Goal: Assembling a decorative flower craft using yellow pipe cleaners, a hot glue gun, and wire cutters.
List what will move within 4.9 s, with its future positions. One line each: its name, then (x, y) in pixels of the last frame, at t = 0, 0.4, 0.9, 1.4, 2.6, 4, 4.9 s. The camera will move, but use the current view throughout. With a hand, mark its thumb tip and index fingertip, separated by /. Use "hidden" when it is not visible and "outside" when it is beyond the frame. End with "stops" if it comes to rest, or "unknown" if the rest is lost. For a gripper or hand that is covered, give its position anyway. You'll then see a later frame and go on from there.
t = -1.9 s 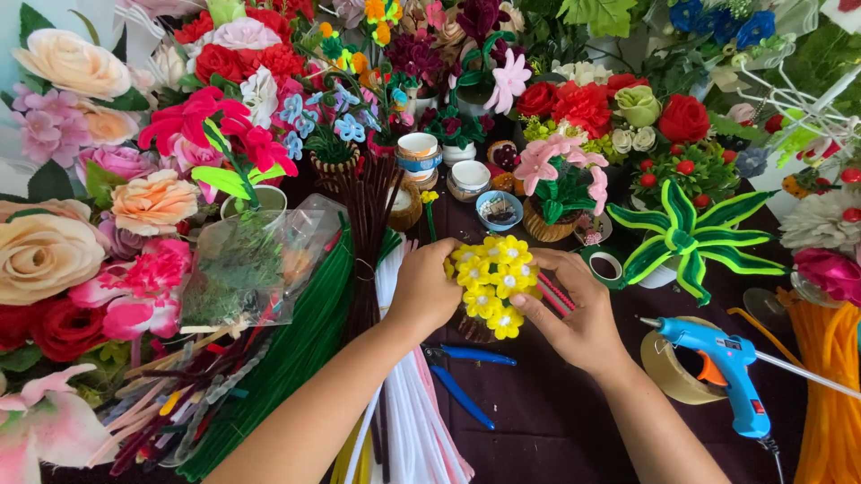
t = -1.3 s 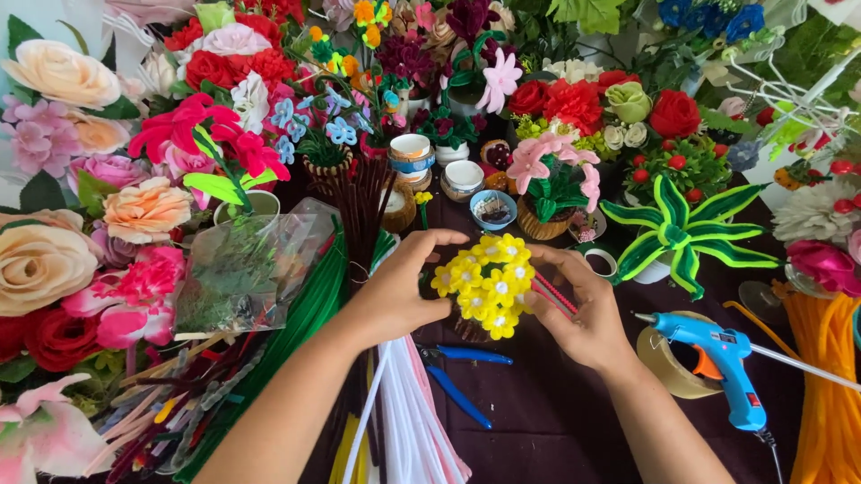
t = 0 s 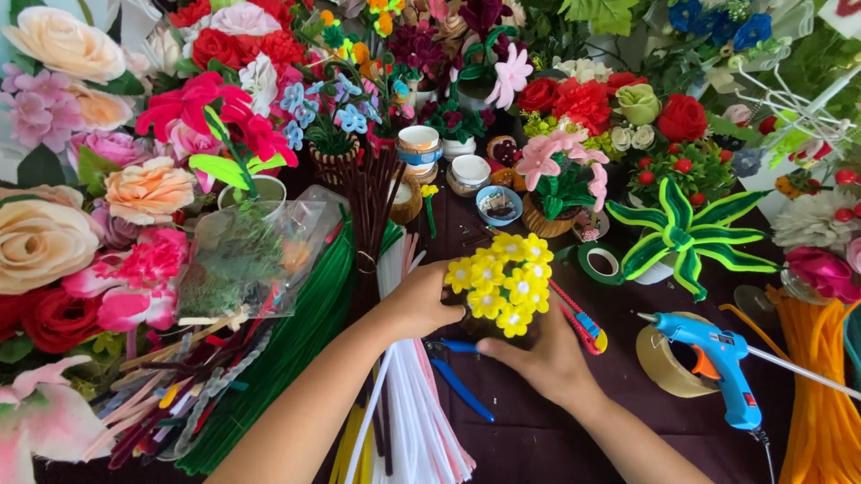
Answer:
left hand: (465, 308)/(478, 278) (460, 320)/(463, 275) (483, 302)/(479, 289) (484, 302)/(475, 296) (484, 303)/(478, 289) (445, 273)/(457, 260) (487, 267)/(486, 258)
right hand: (481, 344)/(518, 282) (490, 342)/(488, 302) (494, 338)/(492, 294) (484, 318)/(497, 290) (478, 332)/(512, 294) (534, 272)/(524, 257) (502, 273)/(502, 247)

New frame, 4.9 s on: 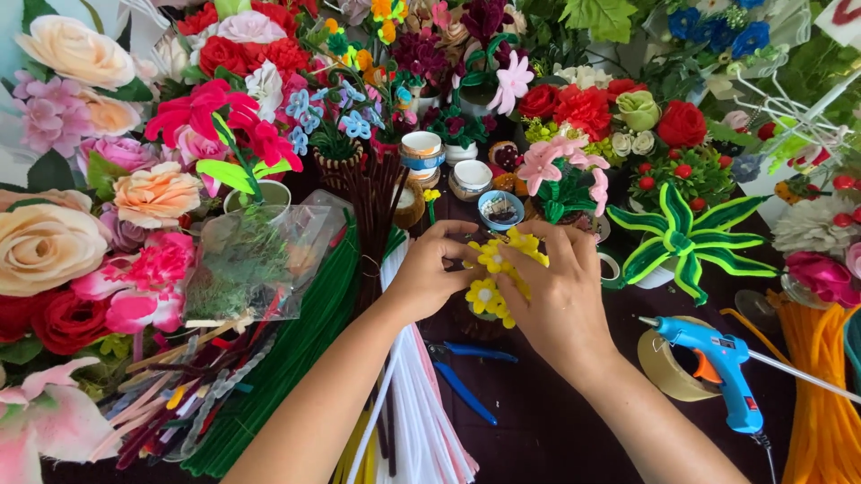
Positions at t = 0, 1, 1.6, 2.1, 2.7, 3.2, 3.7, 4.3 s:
left hand: (490, 271)/(489, 262) (467, 278)/(471, 253) (470, 315)/(470, 282) (487, 310)/(475, 299) (478, 329)/(469, 290) (485, 327)/(472, 277) stops
right hand: (505, 276)/(505, 251) (574, 257)/(556, 257) (548, 260)/(527, 244) (510, 269)/(496, 247) (549, 315)/(539, 282) (500, 314)/(504, 300) (507, 315)/(503, 304) (498, 318)/(500, 299)

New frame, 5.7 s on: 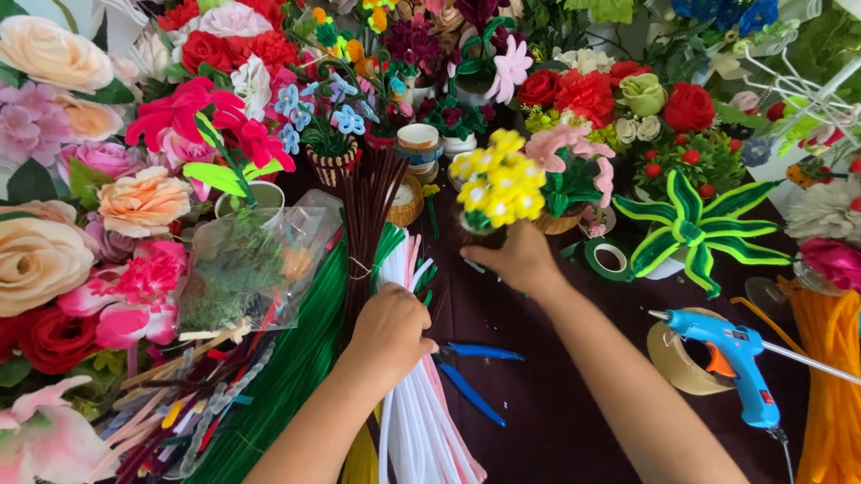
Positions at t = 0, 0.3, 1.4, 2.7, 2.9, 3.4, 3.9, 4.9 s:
pot of yellow pipe cleaner flowers: (496, 186) (480, 186) (481, 196) stops
yellow pipe cleaner: hidden hidden hidden outside outside (454, 357) (434, 229) (428, 245)
left hand: (433, 346)/(421, 331) (431, 348)/(416, 334) (344, 251)/(367, 224) (370, 360)/(374, 341) (375, 356)/(376, 344) (398, 295)/(455, 250) (441, 250)/(459, 228) (438, 264)/(449, 243)
right hand: (467, 251)/(493, 233) (460, 248)/(495, 200) (429, 321)/(416, 323) outside outside (524, 480)/(481, 436) (461, 340)/(454, 337) (459, 298)/(453, 312)

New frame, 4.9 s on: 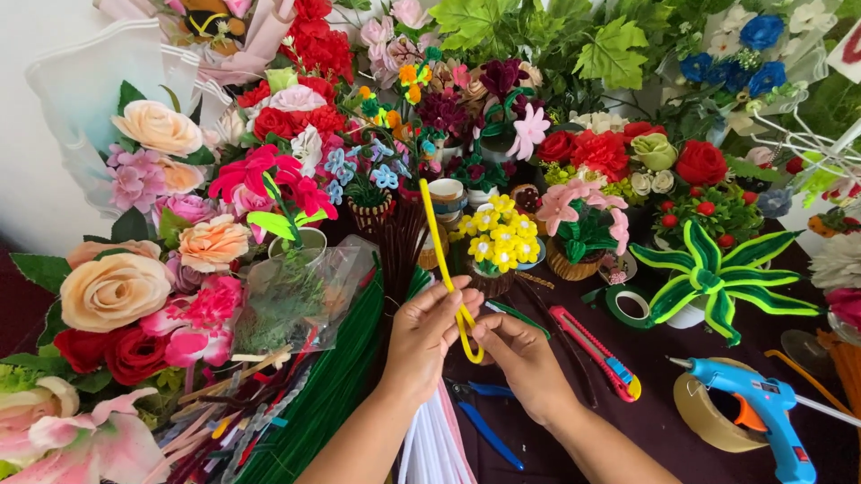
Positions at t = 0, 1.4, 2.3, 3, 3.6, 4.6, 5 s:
yellow pipe cleaner: (448, 280) (445, 277) (471, 322) (467, 349) (444, 278) (423, 271) (424, 270)
left hand: (456, 297)/(467, 279) (451, 292)/(463, 274) (471, 311)/(480, 301) (485, 334)/(493, 333) (457, 291)/(462, 272) (433, 286)/(445, 270) (433, 285)/(445, 268)
right hand: (475, 329)/(469, 343) (487, 326)/(473, 313) (481, 295)/(481, 293) (506, 313)/(490, 313) (465, 320)/(461, 322) (480, 325)/(473, 339) (472, 330)/(475, 340)

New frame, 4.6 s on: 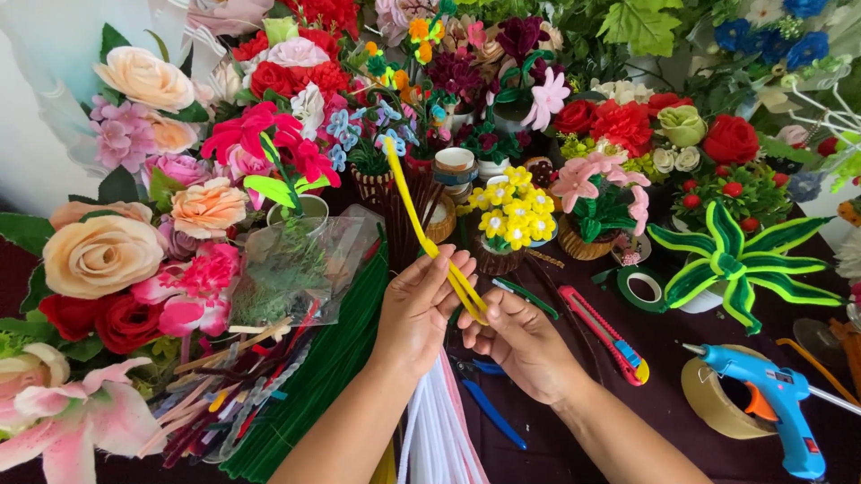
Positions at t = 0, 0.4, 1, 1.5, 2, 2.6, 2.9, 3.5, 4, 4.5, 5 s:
yellow pipe cleaner: (430, 247) (430, 246) (430, 248) (448, 252) (487, 311) (487, 309) (486, 312) (481, 329) (476, 348) (479, 355) (460, 291)
left hand: (441, 264)/(453, 247) (440, 262)/(453, 245) (440, 265)/(450, 249) (454, 269)/(464, 255) (494, 306)/(503, 290) (482, 291)/(489, 279) (487, 294)/(494, 283) (494, 304)/(508, 304) (496, 324)/(509, 326) (501, 334)/(513, 332) (457, 266)/(466, 251)
right hand: (489, 307)/(481, 321) (480, 311)/(483, 321) (477, 313)/(479, 317) (503, 287)/(501, 265) (519, 274)/(513, 280) (491, 298)/(490, 274) (492, 301)/(494, 275) (496, 311)/(498, 280) (506, 322)/(490, 301) (509, 321)/(499, 315) (490, 305)/(463, 308)

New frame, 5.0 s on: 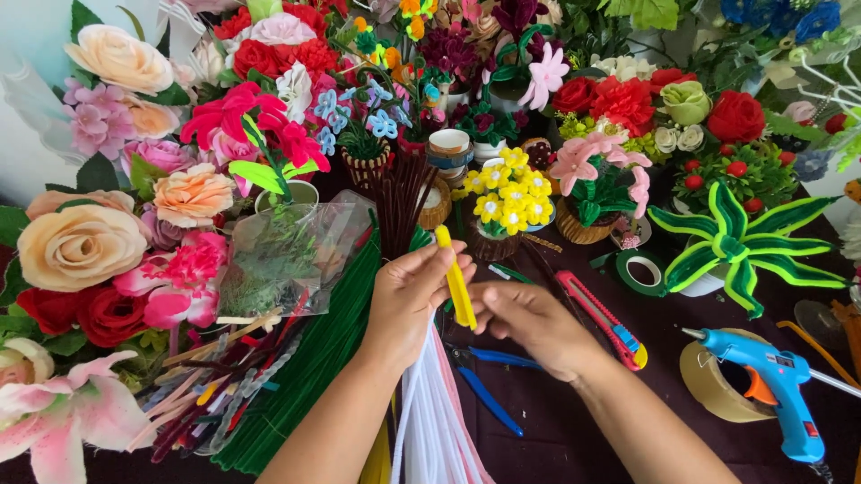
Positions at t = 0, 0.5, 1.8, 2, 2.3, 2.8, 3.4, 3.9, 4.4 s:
yellow pipe cleaner: (455, 278) (456, 274) (483, 322) (480, 330) (474, 302) (462, 278) (476, 292) (482, 293) (482, 276)
blue-handled wire cutters: (486, 375) (486, 375) (486, 375) (486, 375) (486, 375) (492, 356) (523, 330) (527, 327) (525, 322)
left hand: (452, 253)/(461, 237) (450, 252)/(459, 237) (498, 298)/(509, 292) (497, 303)/(511, 302) (484, 286)/(492, 279) (463, 265)/(470, 247) (483, 285)/(487, 262) (483, 284)/(486, 257) (479, 286)/(482, 263)
right hand: (486, 293)/(458, 296) (473, 302)/(456, 317) (511, 274)/(487, 263) (503, 282)/(493, 295) (482, 317)/(483, 286) (494, 382)/(496, 328) (525, 334)/(487, 330) (531, 329)/(490, 328) (540, 338)/(482, 308)

